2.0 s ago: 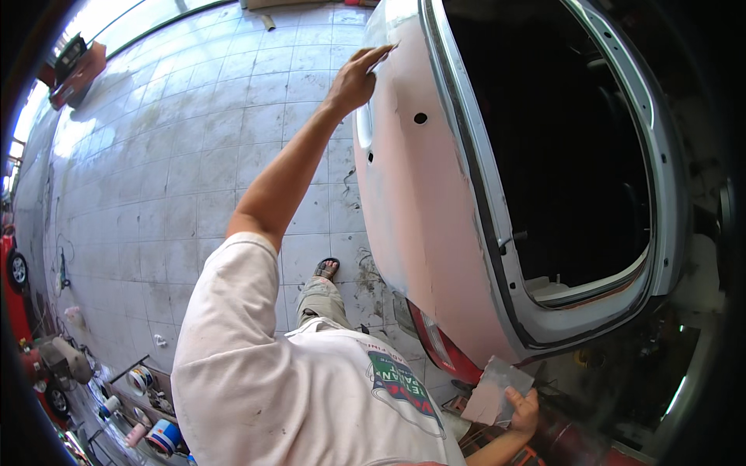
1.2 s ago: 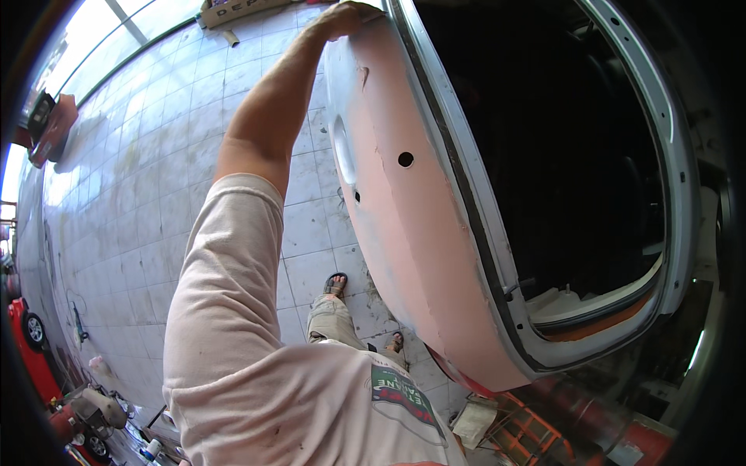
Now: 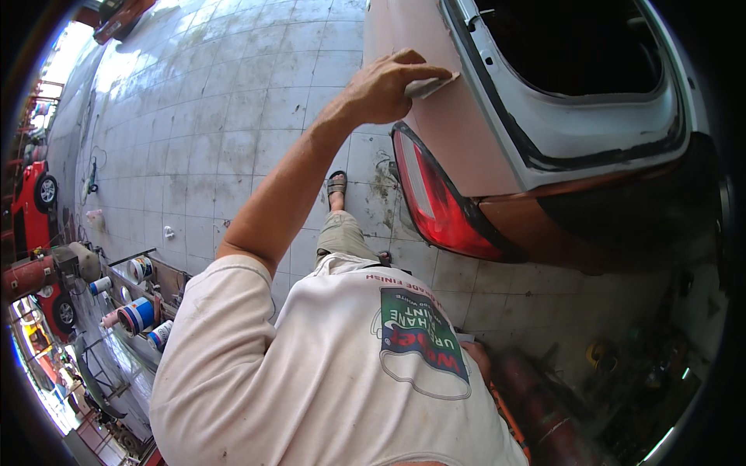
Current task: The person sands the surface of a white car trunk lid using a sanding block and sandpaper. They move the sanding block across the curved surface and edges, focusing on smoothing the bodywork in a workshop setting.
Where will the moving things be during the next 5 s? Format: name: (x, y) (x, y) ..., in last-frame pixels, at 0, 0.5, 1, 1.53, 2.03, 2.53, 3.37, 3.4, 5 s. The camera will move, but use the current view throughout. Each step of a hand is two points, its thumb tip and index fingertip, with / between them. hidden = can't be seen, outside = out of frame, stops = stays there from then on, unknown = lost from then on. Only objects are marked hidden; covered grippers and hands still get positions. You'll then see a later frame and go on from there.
thin metal filler spreader: (431, 85) (442, 222) (364, 153) outside outside outside (465, 185) (469, 189) outside
metal plate with pink filler: (465, 339) (519, 315) (481, 241) (552, 313) (551, 321) (587, 260) (564, 315) (564, 316) (573, 59)
left hand: (405, 91)/(450, 78) (422, 223)/(465, 201) (351, 168)/(387, 163) outside outside (391, 2)/outside (437, 200)/(483, 172) (438, 204)/(486, 178) outside
right hand: (458, 351)/(460, 343) (544, 311)/(531, 300) (503, 233)/(484, 206) (561, 320)/(568, 305) (564, 326)/(571, 314) (601, 260)/(598, 238) (581, 322)/(570, 295) (581, 323)/(569, 295) (568, 49)/(582, 74)

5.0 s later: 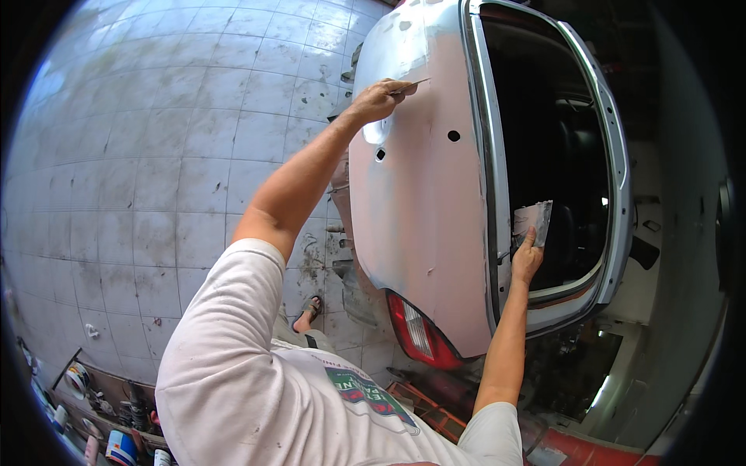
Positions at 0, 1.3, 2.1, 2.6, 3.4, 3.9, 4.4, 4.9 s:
thin metal filler spreader: (408, 86) (426, 195) (332, 291) (370, 269) (334, 271) (356, 230) (390, 148) (404, 241)
metal plate with pink filler: (532, 224) (530, 197) (548, 238) (430, 278) (457, 228) (409, 255) (545, 204) (536, 189)
left hand: (402, 95)/(413, 89) (406, 205)/(423, 184) (330, 310)/(334, 275) (361, 296)/(378, 254) (324, 299)/(349, 269) (337, 270)/(367, 236) (383, 156)/(387, 151) (401, 261)/(399, 227)
right hand: (533, 226)/(531, 228) (524, 200)/(517, 222) (558, 244)/(542, 231) (460, 270)/(439, 253) (475, 221)/(457, 218) (422, 261)/(418, 243) (540, 206)/(537, 212) (529, 190)/(525, 196)

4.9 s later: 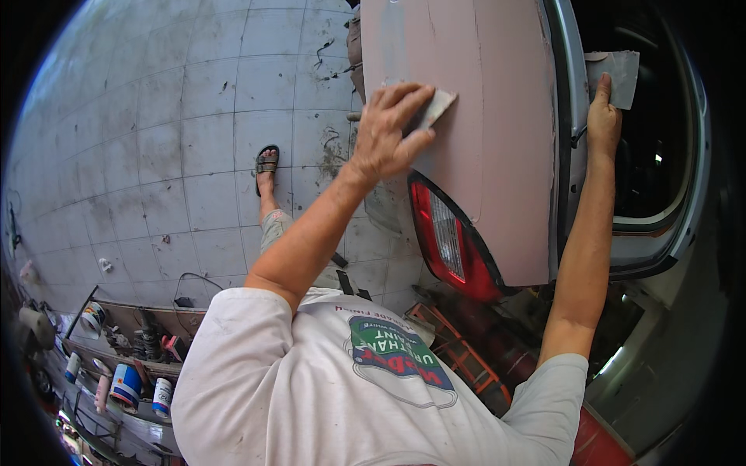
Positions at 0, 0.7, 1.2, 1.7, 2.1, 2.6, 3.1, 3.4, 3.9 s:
thin metal filler spreader: (434, 107) outside outside (462, 32) (453, 149) (432, 204) (443, 143) (449, 105) (455, 46)
metal plate with pink filler: (611, 78) (606, 103) (621, 123) (619, 87) (620, 64) (612, 64) (612, 106) (617, 114) (612, 77)
left hand: (429, 135)/(426, 89) outside outside (458, 56)/(466, 25) (450, 188)/(471, 145) (428, 236)/(449, 191) outside outside (450, 71)/(458, 36)
right hand: (604, 72)/(595, 87) (599, 99)/(592, 113) (608, 117)/(601, 130) (606, 80)/(603, 97) (607, 61)/(606, 78) (604, 63)/(602, 88) (602, 97)/(597, 112) (600, 111)/(593, 125) (599, 71)/(595, 89)

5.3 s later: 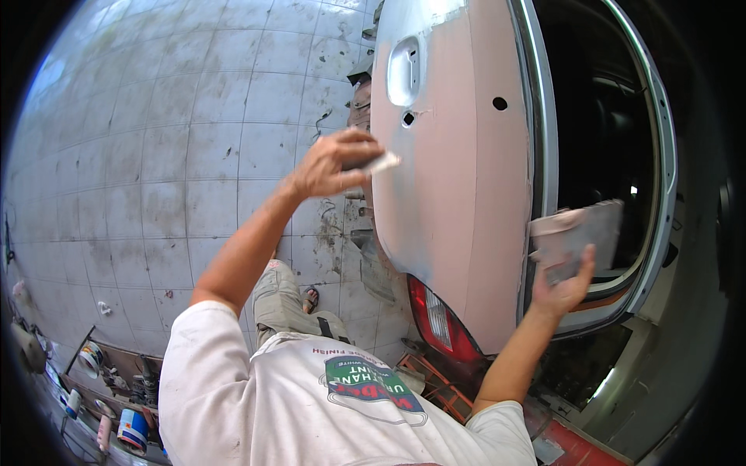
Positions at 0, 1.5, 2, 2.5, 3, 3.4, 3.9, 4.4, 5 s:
thin metal filler spreader: (378, 163) (410, 286) (418, 261) (426, 232) (397, 202) (419, 146) (444, 81) (424, 254) (394, 170)
metal plate with pink filler: (576, 239) (595, 164) (586, 186) (592, 175) (589, 182) (584, 201) (589, 211) (594, 175) (588, 175)
left hand: (371, 178)/(382, 149) (409, 315)/(420, 284) (398, 119)/(399, 108) (425, 253)/(426, 215) (395, 224)/(395, 186) (408, 26)/(415, 26) (435, 84)/(437, 68) (422, 283)/(436, 248) (387, 191)/(388, 166)
right hand: (581, 249)/(577, 227) (584, 169)/(587, 172) (580, 190)/(580, 188) (582, 178)/(584, 179) (581, 186)/(582, 186) (578, 204)/(578, 206) (579, 211)/(576, 216) (584, 179)/(585, 183) (580, 179)/(580, 179)

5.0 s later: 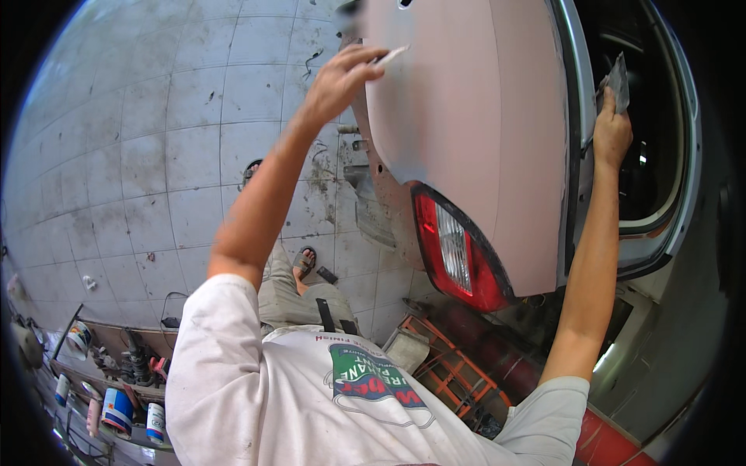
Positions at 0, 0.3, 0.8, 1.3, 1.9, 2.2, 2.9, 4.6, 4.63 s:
thin metal filler spreader: (390, 56) (422, 17) (407, 206) (420, 227) (410, 17) (426, 112) outside (412, 196) (412, 203)
metal plate with pink filler: (614, 85) (616, 95) (637, 100) (479, 125) (613, 120) (617, 104) (615, 108) (625, 93) (626, 97)
left hand: (382, 76)/(383, 57) (408, 31)/(411, 20) (403, 224)/(406, 180) (398, 234)/(426, 192) (391, 25)/(413, 14) (407, 121)/(428, 93) (393, 10)/outside (413, 206)/(418, 178) (411, 213)/(418, 186)
right hand: (607, 85)/(604, 93) (607, 95)/(605, 104) (626, 96)/(624, 95) (531, 100)/(513, 120) (610, 120)/(599, 132) (610, 103)/(598, 121) (610, 106)/(600, 120) (612, 100)/(604, 120) (613, 99)/(606, 118)

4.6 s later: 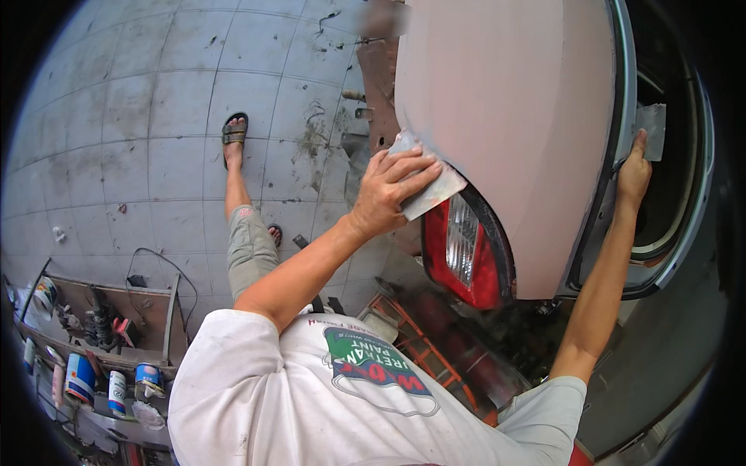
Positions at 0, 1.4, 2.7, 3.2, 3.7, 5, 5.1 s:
thin metal filler spreader: (428, 181) (401, 6) hidden (422, 153) outside (400, 152) (389, 132)
metal plate with pink filler: (649, 132) (647, 141) (648, 147) (654, 135) (652, 146) (660, 144) (656, 153)
left hand: (423, 191)/(439, 164) (397, 17)/outside outside (408, 167)/(438, 149) (409, 6)/outside (404, 164)/(417, 139) (391, 131)/(404, 105)
right hand: (638, 129)/(623, 143) (638, 139)/(622, 149) (640, 146)/(621, 150) (642, 137)/(626, 144) (640, 146)/(626, 148) (647, 152)/(631, 155) (644, 156)/(630, 160)

